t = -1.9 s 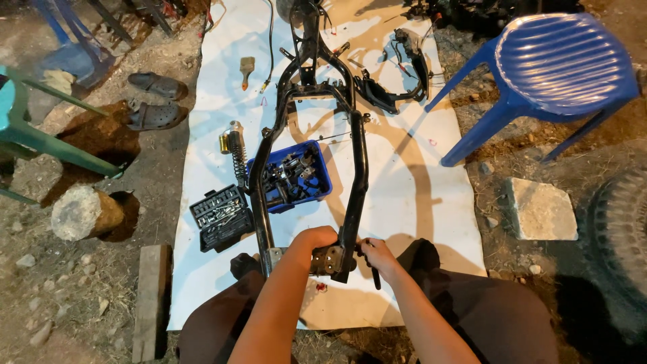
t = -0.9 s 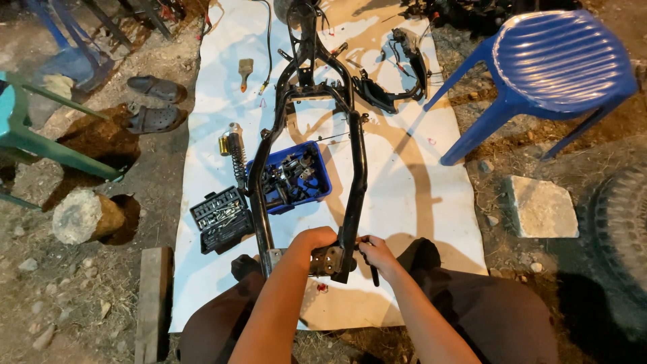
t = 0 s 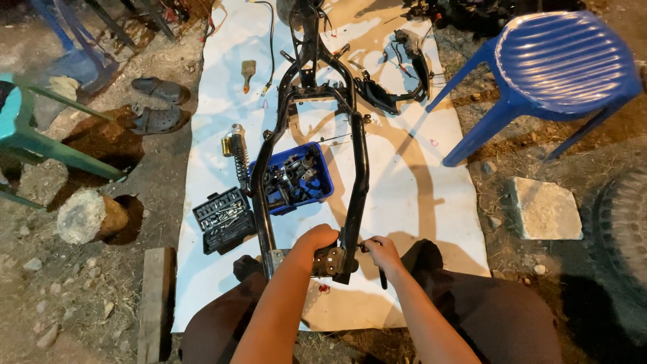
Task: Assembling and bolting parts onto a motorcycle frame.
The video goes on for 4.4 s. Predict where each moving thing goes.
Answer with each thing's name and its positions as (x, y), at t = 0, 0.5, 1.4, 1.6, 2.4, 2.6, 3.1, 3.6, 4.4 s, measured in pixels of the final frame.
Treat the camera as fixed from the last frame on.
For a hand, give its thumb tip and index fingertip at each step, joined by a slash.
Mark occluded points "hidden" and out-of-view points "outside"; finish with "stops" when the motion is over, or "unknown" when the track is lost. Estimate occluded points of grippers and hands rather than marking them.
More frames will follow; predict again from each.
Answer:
ratchet wrench with red and black handle: (380, 270) (377, 259) (327, 208) (329, 205) (369, 281) (369, 292) (356, 290) hidden hidden
left hand: (336, 236)/(332, 242) (333, 224)/(327, 234) (241, 234)/(247, 231) (248, 232)/(249, 230) (281, 252)/(271, 243) (253, 249)/(245, 248) (244, 286)/(285, 268) (256, 279)/(284, 260) (262, 261)/(296, 246)
right hand: (366, 242)/(362, 246) (378, 230)/(375, 236) (309, 173)/(310, 181) (308, 174)/(314, 183) (360, 246)/(359, 252) (351, 262)/(353, 264) (325, 268)/(339, 253) (336, 266)/(340, 260) (343, 271)/(354, 268)

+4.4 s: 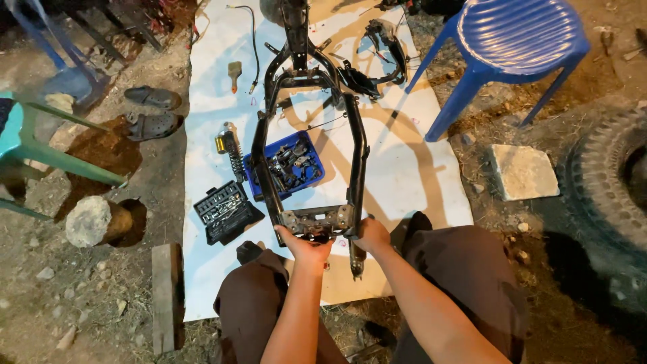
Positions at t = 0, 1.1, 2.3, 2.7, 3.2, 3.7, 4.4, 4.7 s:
ratchet wrench with red and black handle: hidden hidden (498, 216) (467, 228) (412, 187) (352, 225) (278, 242) (272, 235)
shock absorber with gold reservoir: (357, 253) (369, 232) (438, 215) (407, 217) (357, 198) (245, 184) (203, 200) (209, 216)
left hand: (274, 226)/(304, 213) (267, 231)/(294, 220) (396, 278)/(373, 237) (374, 269)/(369, 253) (340, 252)/(331, 238) (281, 242)/(279, 244) (220, 245)/(234, 254) (234, 239)/(242, 240)
right hand: (349, 235)/(359, 232) (371, 227)/(377, 229) (492, 205)/(475, 202) (447, 205)/(447, 219) (376, 185)/(391, 191) (349, 181)/(346, 163) (232, 214)/(234, 216) (213, 223)/(229, 227)

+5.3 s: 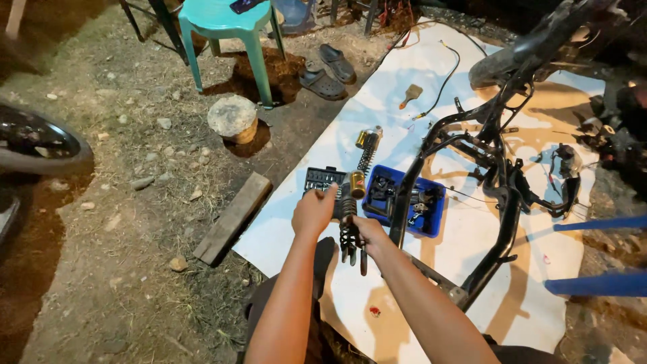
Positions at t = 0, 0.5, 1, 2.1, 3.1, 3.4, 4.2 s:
ratchet wrench with red and black handle: (363, 257) (363, 231) hidden hidden (446, 266) (480, 307) outside
shock absorber with gold reservoir: (349, 212) (370, 196) (373, 167) (380, 161) stops
left hand: (334, 186)/(324, 202) (338, 178)/(343, 180) (357, 179)/(359, 183) (367, 181)/(362, 181) (441, 252)/(443, 266) (464, 310)/(462, 324) (438, 339)/(436, 340)
right hand: (346, 218)/(345, 223) (357, 199)/(358, 205) (363, 171)/(369, 177) (366, 177)/(377, 172) (480, 246)/(459, 230) (507, 296)/(491, 274) outside

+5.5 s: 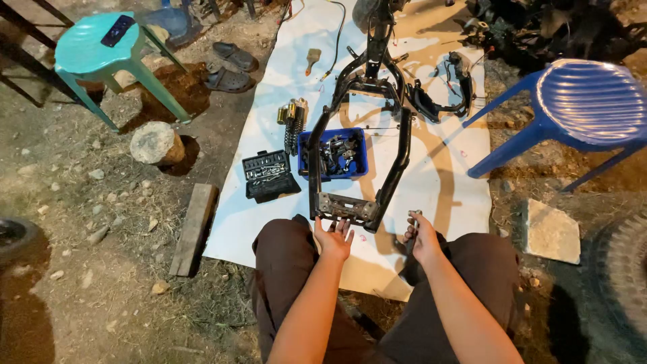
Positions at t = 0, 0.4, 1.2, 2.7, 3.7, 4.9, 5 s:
ratchet wrench with red and black handle: (412, 229) (416, 233) (388, 259) (354, 238) (353, 243) (358, 253) (358, 254)
left hand: (316, 217)/(337, 218) (312, 217)/(332, 216) (315, 209)/(334, 211) (328, 220)/(328, 222) (334, 221)/(323, 223) (354, 241)/(352, 233) (355, 241)/(351, 233)
right hand: (413, 212)/(411, 220) (415, 215)/(413, 223) (381, 239)/(382, 242) (355, 230)/(350, 224) (351, 232)/(346, 226) (359, 247)/(356, 250) (358, 247)/(356, 253)

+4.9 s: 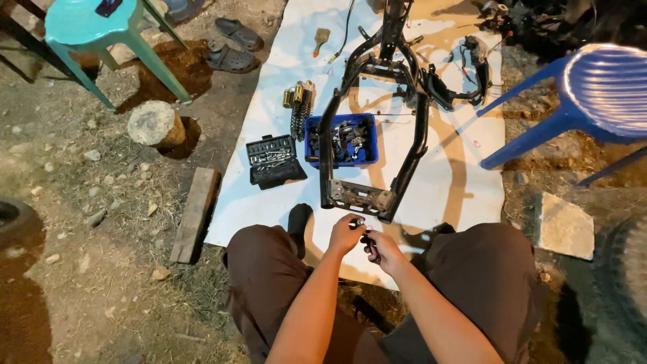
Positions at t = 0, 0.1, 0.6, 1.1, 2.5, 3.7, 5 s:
ratchet wrench with red and black handle: (368, 240) (368, 240) (365, 233) (364, 235) (372, 236) hidden (308, 193)
left hand: (364, 227)/(362, 219) (365, 227)/(362, 219) (356, 225)/(352, 219) (357, 222)/(353, 217) (367, 218)/(370, 207) (232, 122)/(235, 121) (246, 145)/(245, 140)
right hand: (369, 233)/(366, 236) (368, 233)/(366, 239) (364, 229)/(360, 225) (364, 232)/(358, 228) (374, 220)/(369, 207) (271, 156)/(275, 151) (297, 173)/(296, 172)

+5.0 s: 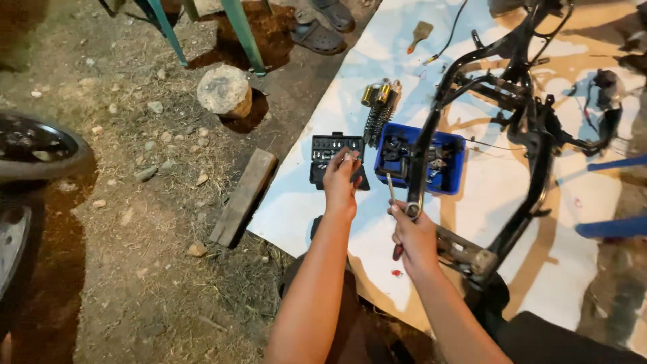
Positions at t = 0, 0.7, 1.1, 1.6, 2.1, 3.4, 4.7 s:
ratchet wrench with red and black handle: (404, 235) (490, 316) (489, 317) (495, 319) (491, 315) (498, 328) (468, 322)
thin metal extension bar: (390, 188) (452, 281) (454, 287) (459, 289) (457, 289) (462, 281) (482, 308)
small chrome socket: (353, 155) (430, 258) (431, 265) (436, 267) (440, 270) (421, 257) (476, 310)
left hand: (345, 159)/(342, 152) (428, 252)/(429, 254) (427, 263)/(428, 256) (437, 271)/(439, 257) (442, 275)/(443, 265) (434, 266)/(417, 245) (484, 308)/(492, 295)
right hand: (397, 209)/(393, 205) (472, 313)/(472, 300) (471, 315)/(472, 303) (476, 316)/(479, 302) (469, 311)/(473, 304) (503, 307)/(501, 300) (471, 301)/(471, 290)

